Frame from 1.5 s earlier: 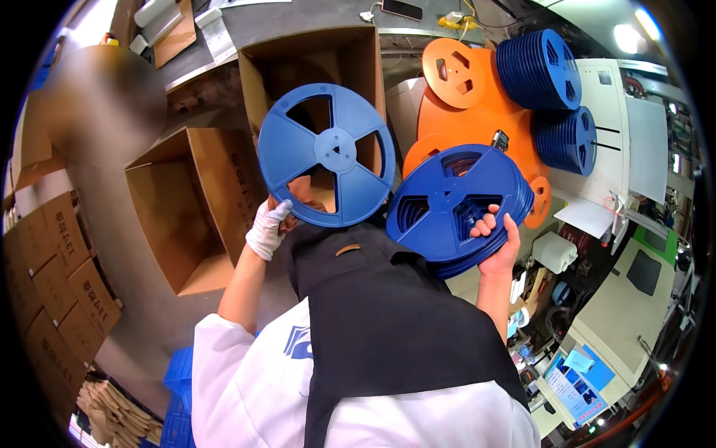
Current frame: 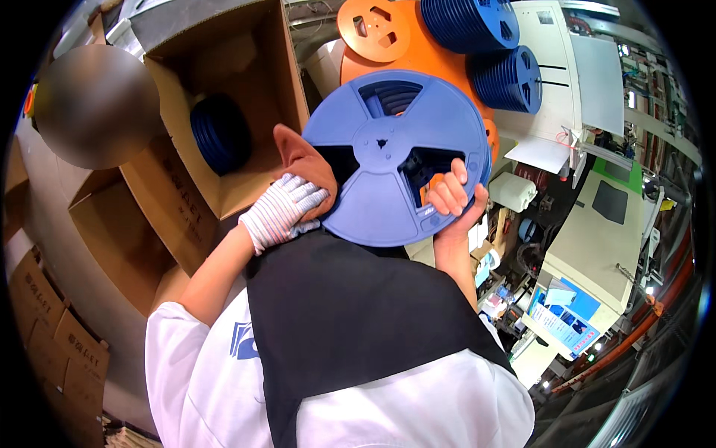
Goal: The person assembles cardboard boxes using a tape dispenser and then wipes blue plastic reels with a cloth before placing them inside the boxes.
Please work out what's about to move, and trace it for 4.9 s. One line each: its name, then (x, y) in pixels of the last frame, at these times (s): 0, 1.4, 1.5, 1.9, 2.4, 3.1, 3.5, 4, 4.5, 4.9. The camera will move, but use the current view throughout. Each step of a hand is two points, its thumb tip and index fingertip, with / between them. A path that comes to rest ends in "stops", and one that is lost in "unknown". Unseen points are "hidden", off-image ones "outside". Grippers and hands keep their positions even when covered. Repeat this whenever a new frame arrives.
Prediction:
brown wiping cloth: (307, 166) (218, 151) (214, 146) (337, 73) (297, 163) (243, 177) (232, 174) (206, 143) (393, 102) (292, 113)
stack of blue plastic reels: (394, 157) (396, 158) (400, 155) (373, 151) (378, 159) (408, 162) (391, 158) (394, 146) (366, 152) (372, 159)
blue plastic reel: (389, 152) (241, 132) (222, 128) hidden hidden hidden hidden hidden hidden hidden
blue plastic reel: hidden hidden hidden (371, 151) (375, 153) (275, 119) (245, 133) (223, 128) hidden hidden
left hand: (313, 222)/(323, 195) (223, 152)/(229, 158) (226, 150)/(228, 149) (372, 164)/(373, 119) (293, 220)/(306, 182) (224, 180)/(238, 174) (226, 173)/(229, 170) (224, 152)/(222, 141) (385, 186)/(394, 145) (304, 155)/(303, 131)
right hand: (484, 187)/(468, 182) (451, 170)/(435, 171) (471, 173)/(449, 176) (487, 194)/(459, 199) (488, 175)/(460, 181) (459, 150)/(437, 151) (451, 158)/(431, 158) (486, 168)/(456, 166) (489, 184)/(456, 191) (484, 188)/(452, 196)

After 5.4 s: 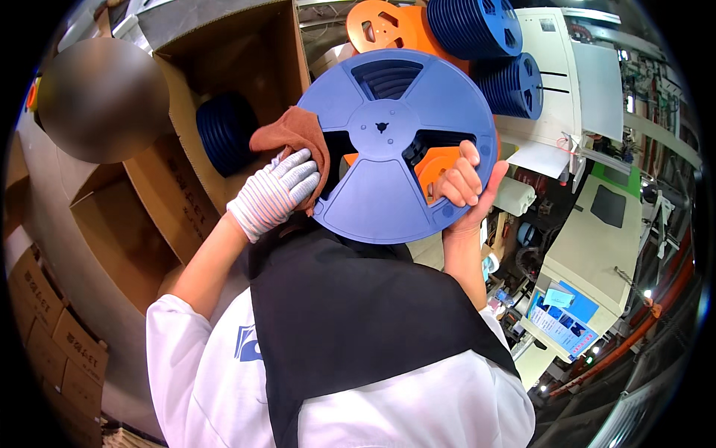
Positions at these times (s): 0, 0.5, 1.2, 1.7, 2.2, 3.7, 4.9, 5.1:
brown wiping cloth: (295, 137) (261, 180) (212, 158) (356, 100) (298, 160) (297, 151) (227, 163) (217, 130)
stack of blue plastic reels: (392, 146) (423, 159) (397, 152) (366, 152) (376, 161) (384, 158) (401, 157) (390, 141)
blue plastic reel: (387, 137) (291, 120) (242, 132) hidden hidden hidden hidden hidden
blue plastic reel: hidden hidden hidden (364, 150) (370, 154) (378, 149) (247, 133) (231, 122)
left hand: (303, 203)/(311, 177) (238, 187)/(243, 184) (229, 161)/(225, 154) (396, 199)/(400, 150) (310, 233)/(321, 195) (294, 212)/(310, 190) (233, 161)/(229, 147) (238, 153)/(230, 132)
right hand: (510, 164)/(480, 165) (468, 150)/(443, 145) (474, 162)/(446, 162) (483, 182)/(454, 193) (487, 163)/(459, 168) (503, 147)/(463, 137) (473, 174)/(448, 166) (477, 181)/(453, 171)

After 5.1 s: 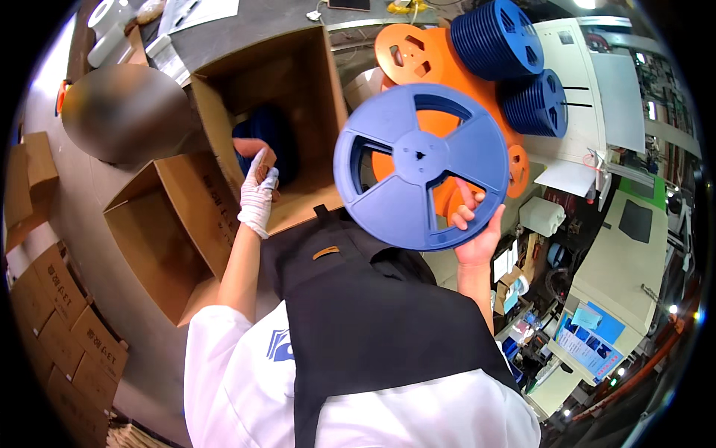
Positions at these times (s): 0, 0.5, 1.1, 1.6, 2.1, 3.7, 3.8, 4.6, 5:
brown wiping cloth: (254, 151) (355, 116) (321, 161) (300, 211) (281, 206) (317, 112) (317, 110) (330, 189) (302, 207)
stack of blue plastic reels: (421, 166) (392, 178) (406, 165) hidden hidden hidden hidden hidden hidden
blue plastic reel: hidden (387, 177) (403, 157) (332, 144) (300, 157) hidden hidden hidden hidden
blue plastic reel: hidden hidden hidden (446, 182) (431, 184) (388, 180) (388, 178) (368, 136) (324, 153)
left hand: (275, 174)/(267, 153) (369, 174)/(370, 132) (329, 251)/(346, 206) (281, 207)/(283, 197) (267, 200)/(269, 194) (350, 155)/(356, 126) (351, 159)/(358, 131) (306, 201)/(305, 187) (281, 209)/(279, 202)
right hand: (504, 205)/(481, 195) (492, 204)/(462, 208) (503, 178)/(479, 176) (488, 173)/(460, 170) (478, 189)/(461, 192) (490, 204)/(470, 224) (491, 203)/(470, 222) (506, 157)/(462, 132) (479, 173)/(456, 166)

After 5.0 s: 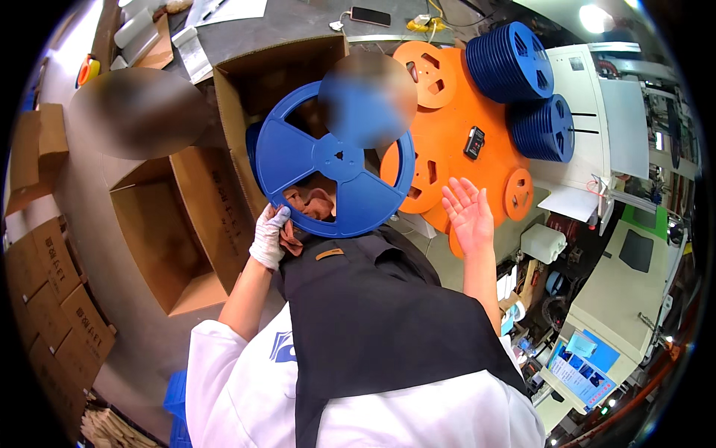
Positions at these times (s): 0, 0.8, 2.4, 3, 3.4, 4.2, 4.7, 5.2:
brown wiping cloth: (309, 208) (274, 185) (298, 193) (374, 142) (427, 134) (360, 205) (283, 213) (271, 217)
stack of blue plastic reels: (518, 62) (518, 62) (525, 82) (426, 160) (469, 184) (471, 202) (463, 199) (459, 200)
blue plastic reel: (336, 158) (275, 148) hidden hidden hidden hidden hidden hidden
blue plastic reel: hidden hidden hidden (407, 165) (441, 182) (439, 185) (307, 166) (293, 173)
left hand: (288, 208)/(287, 201) (285, 188)/(286, 177) (291, 209)/(292, 204) (394, 199)/(402, 159) (424, 181)/(432, 154) (358, 241)/(377, 227) (265, 221)/(270, 211) (258, 219)/(262, 213)
right hand: (484, 189)/(462, 181) (421, 238)/(419, 236) (488, 107)/(482, 106) (511, 207)/(482, 207) (525, 227)/(498, 225) (530, 193)/(501, 182) (520, 203)/(500, 196) (519, 206)/(501, 199)

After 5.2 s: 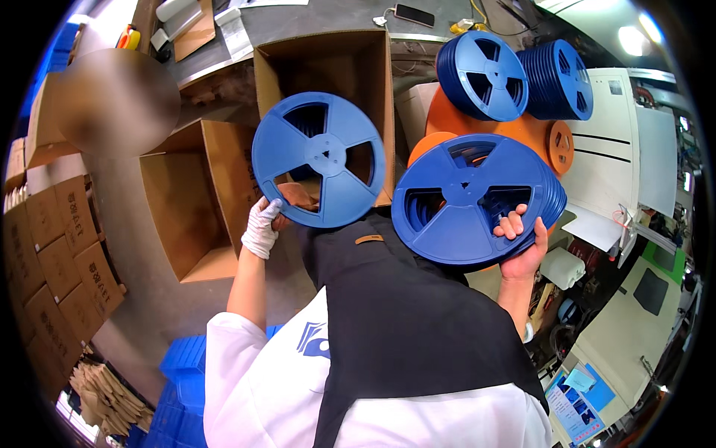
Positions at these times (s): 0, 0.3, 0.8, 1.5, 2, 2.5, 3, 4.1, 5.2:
brown wiping cloth: (293, 198) (316, 189) (374, 146) (330, 191) (292, 197) (302, 182) (312, 168) (321, 220) (318, 192)
blue plastic reel: hidden hidden (468, 184) (371, 131) (324, 144) (328, 147) hidden hidden hidden
blue plastic reel: hidden hidden hidden hidden hidden hidden hidden (374, 144) (338, 142)
left hand: (280, 199)/(284, 193) (316, 173)/(318, 165) (368, 203)/(393, 189) (320, 193)/(325, 181) (284, 195)/(286, 185) (307, 158)/(305, 172) (305, 158)/(307, 156) (314, 191)/(324, 189) (312, 171)/(308, 172)
right hand: (540, 219)/(522, 208) (536, 221)/(520, 210) (555, 243)/(537, 237) (527, 198)/(504, 187) (524, 203)/(508, 192) (517, 207)/(503, 197) (533, 227)/(521, 219) (520, 199)/(506, 191) (518, 225)/(510, 212)

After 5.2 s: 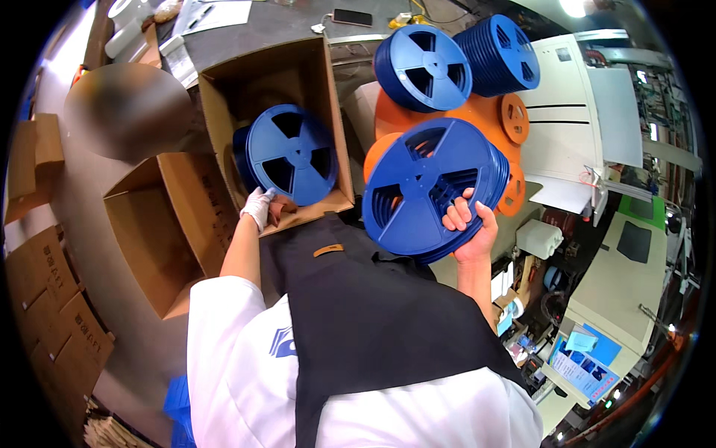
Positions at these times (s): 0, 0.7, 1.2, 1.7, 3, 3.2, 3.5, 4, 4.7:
brown wiping cloth: (280, 207) (396, 148) (321, 164) (272, 179) hidden hidden hidden hidden (304, 169)
stack of blue plastic reels: (433, 188) (416, 173) (426, 181) (412, 248) (409, 228) (410, 226) (412, 231) (416, 244) (423, 175)
blue plastic reel: hidden hidden hidden hidden (264, 166) (264, 162) (271, 158) (292, 153) hidden
left hand: (271, 188)/(268, 190) (419, 165)/(427, 139) (317, 189)/(327, 174) (292, 194)/(294, 184) (250, 231)/(253, 224) (251, 226)/(254, 220) (254, 219)/(258, 211) (280, 201)/(284, 192) (326, 215)/(353, 198)
right hand: (480, 205)/(469, 194) (512, 231)/(493, 226) (511, 221)/(495, 219) (473, 269)/(462, 270) (467, 256)/(459, 253) (468, 253)/(460, 249) (468, 258)/(461, 253) (469, 273)/(463, 266) (512, 231)/(495, 229)

